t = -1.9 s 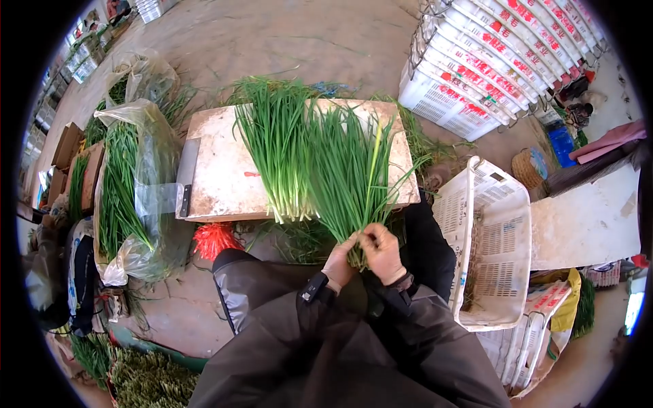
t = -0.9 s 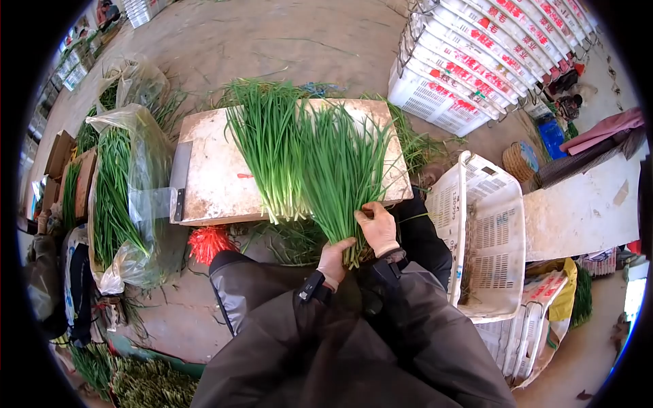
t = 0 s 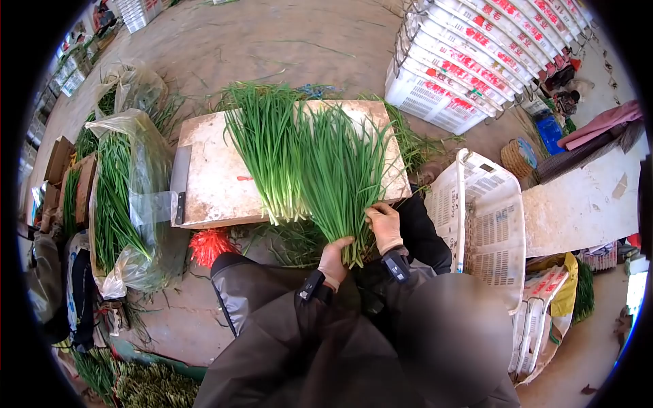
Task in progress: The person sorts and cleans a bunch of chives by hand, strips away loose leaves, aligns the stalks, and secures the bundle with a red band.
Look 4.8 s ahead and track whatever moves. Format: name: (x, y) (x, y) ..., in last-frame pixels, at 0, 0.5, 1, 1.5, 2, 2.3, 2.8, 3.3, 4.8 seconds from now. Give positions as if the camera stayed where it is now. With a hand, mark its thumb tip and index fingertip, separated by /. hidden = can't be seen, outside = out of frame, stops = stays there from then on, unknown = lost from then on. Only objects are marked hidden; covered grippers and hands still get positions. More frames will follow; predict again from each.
bunch of green chives: (343, 182) (344, 182) (346, 182) (358, 190) (349, 182) (348, 180) stops
left hand: (348, 239)/(356, 236) (352, 235)/(358, 232) (357, 239)/(359, 236) (369, 251)/(369, 243) (364, 251)/(363, 242) (366, 251)/(362, 242) (365, 250)/(360, 239) (363, 250)/(354, 240) (362, 250)/(352, 241)
right hand: (366, 209)/(366, 210) (366, 225)/(368, 218) (399, 235)/(400, 230) (368, 233)/(366, 233) (362, 231)/(359, 232) (383, 193)/(390, 199) (354, 141)/(360, 140) (395, 122)/(400, 117) (339, 114)/(339, 114)

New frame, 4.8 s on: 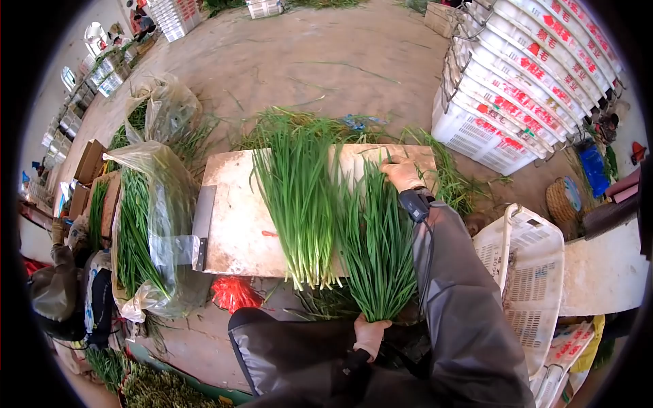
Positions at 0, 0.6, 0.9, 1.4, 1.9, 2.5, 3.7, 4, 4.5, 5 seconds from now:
bunch of green chives: (380, 245) (388, 251) (391, 255) (419, 265) (431, 278) (407, 274) (389, 259) (392, 266) (391, 262) (391, 259)
left hand: (389, 320)/(381, 308) (389, 323)/(383, 313) (394, 324)/(390, 313) (405, 338)/(393, 315) (403, 331)/(397, 323) (391, 319)/(405, 317) (380, 316)/(401, 312) (382, 316)/(402, 312) (387, 323)/(397, 317) (383, 317)/(401, 315)
right hand: (380, 167)/(380, 165) (476, 173)/(485, 161) (425, 312)/(436, 310) (393, 325)/(390, 312) (421, 325)/(407, 321) (403, 327)/(403, 312) (402, 295)/(407, 302) (409, 305)/(420, 303) (389, 315)/(397, 305) (415, 316)/(412, 315)

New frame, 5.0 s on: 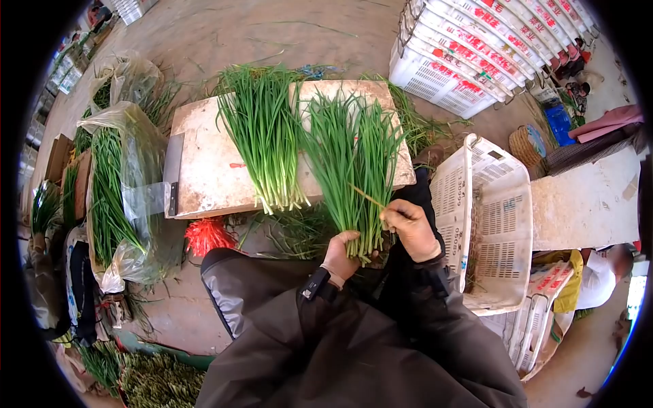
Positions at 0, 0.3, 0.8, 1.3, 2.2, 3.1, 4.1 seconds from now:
left hand: (354, 230)/(371, 228) (354, 225)/(367, 227) (364, 238)/(367, 232) stops
right hand: (384, 215)/(381, 216) (362, 241)/(363, 238) (401, 248)/(401, 248) (481, 130)/(478, 125) (343, 166)/(346, 156) (348, 161)/(353, 159) (339, 166)/(343, 168)

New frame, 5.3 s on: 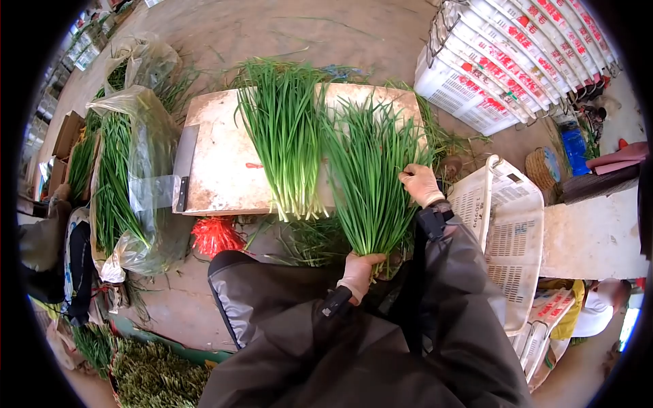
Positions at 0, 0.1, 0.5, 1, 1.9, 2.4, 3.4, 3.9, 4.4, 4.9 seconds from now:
bunch of green chives: (373, 186) (373, 185) (375, 184) (372, 188) (372, 187) (372, 185) (397, 203) (440, 166) (388, 83) (294, 137)
left hand: (383, 254)/(380, 244) (383, 254)/(381, 244) (386, 253)/(386, 246) (386, 253)/(388, 254) (388, 258)/(393, 250) (384, 260)/(388, 246) (394, 268)/(392, 253) (365, 246)/(368, 240) (348, 233)/(349, 226) (254, 199)/(252, 191)
right hand: (399, 174)/(403, 174) (409, 175)/(413, 174) (437, 186)/(445, 183) (424, 218)/(413, 221) (392, 176)/(399, 180) (442, 175)/(444, 177) (404, 255)/(397, 240) (451, 205)/(433, 192) (375, 119)/(366, 112) (293, 169)/(301, 154)

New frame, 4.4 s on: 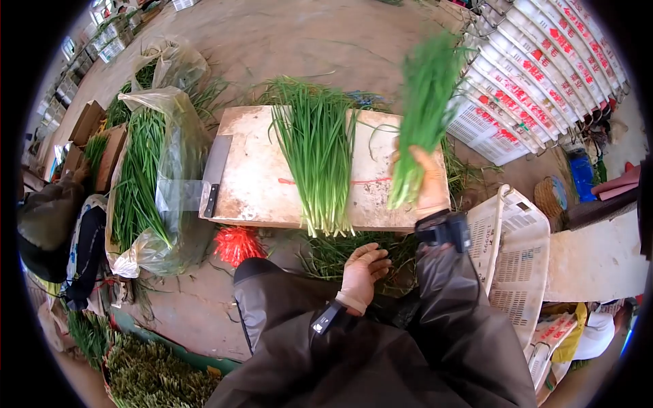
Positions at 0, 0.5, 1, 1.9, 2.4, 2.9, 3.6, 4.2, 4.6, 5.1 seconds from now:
bunch of green chives: (422, 117) (332, 156) (326, 154) (341, 144) (343, 150) (340, 152) (349, 149) (363, 168) stops
bunch of chives with pale stalks: (317, 159) (317, 159) (308, 149) (328, 143) (331, 149) (330, 150) (342, 147) (360, 166) stops
red tie band: (362, 182) (362, 182) (362, 182) (362, 182) (362, 182) (362, 182) (363, 188) (362, 190) (364, 186) (376, 183)
left hand: (375, 250)/(375, 244) (293, 212)/(291, 204) (315, 177)/(302, 174) (347, 179)/(308, 153) (343, 181)/(304, 154) (338, 184)/(306, 156) (335, 194)/(318, 159) (340, 204)/(330, 182) (294, 192)/(296, 181) (296, 189)/(296, 186)
right hand: (411, 150)/(402, 142) (328, 188)/(335, 175) (316, 196)/(337, 180) (346, 183)/(346, 167) (355, 235)/(344, 233) (314, 260)/(312, 254) (373, 190)/(377, 184) (365, 189)/(360, 190) (369, 192)/(367, 190) (376, 187)/(373, 188)

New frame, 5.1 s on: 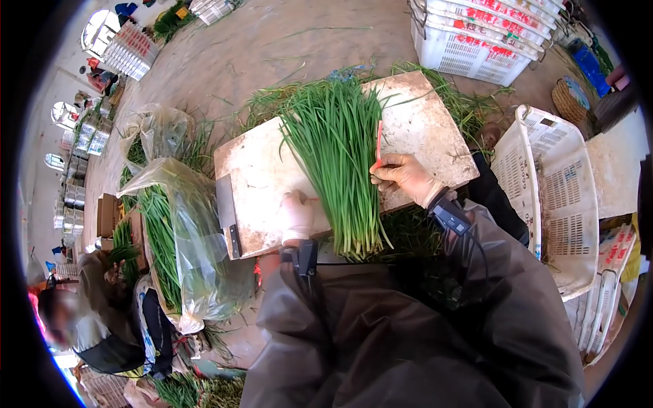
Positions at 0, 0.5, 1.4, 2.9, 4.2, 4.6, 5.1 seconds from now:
red tie band: (377, 163) (378, 153) (376, 156) (336, 173) (362, 148) (365, 164) (375, 167)
left hand: (304, 199)/(303, 197) (307, 203)/(306, 192) (306, 196)/(308, 196) (339, 180)/(330, 170) (346, 165)/(339, 149) (356, 183)/(348, 179) (323, 167)/(317, 165)
right hand: (375, 170)/(373, 171) (371, 161)/(372, 161) (371, 159)/(373, 158) (350, 184)/(353, 182) (355, 160)/(357, 163) (387, 146)/(385, 147) (387, 168)/(393, 167)

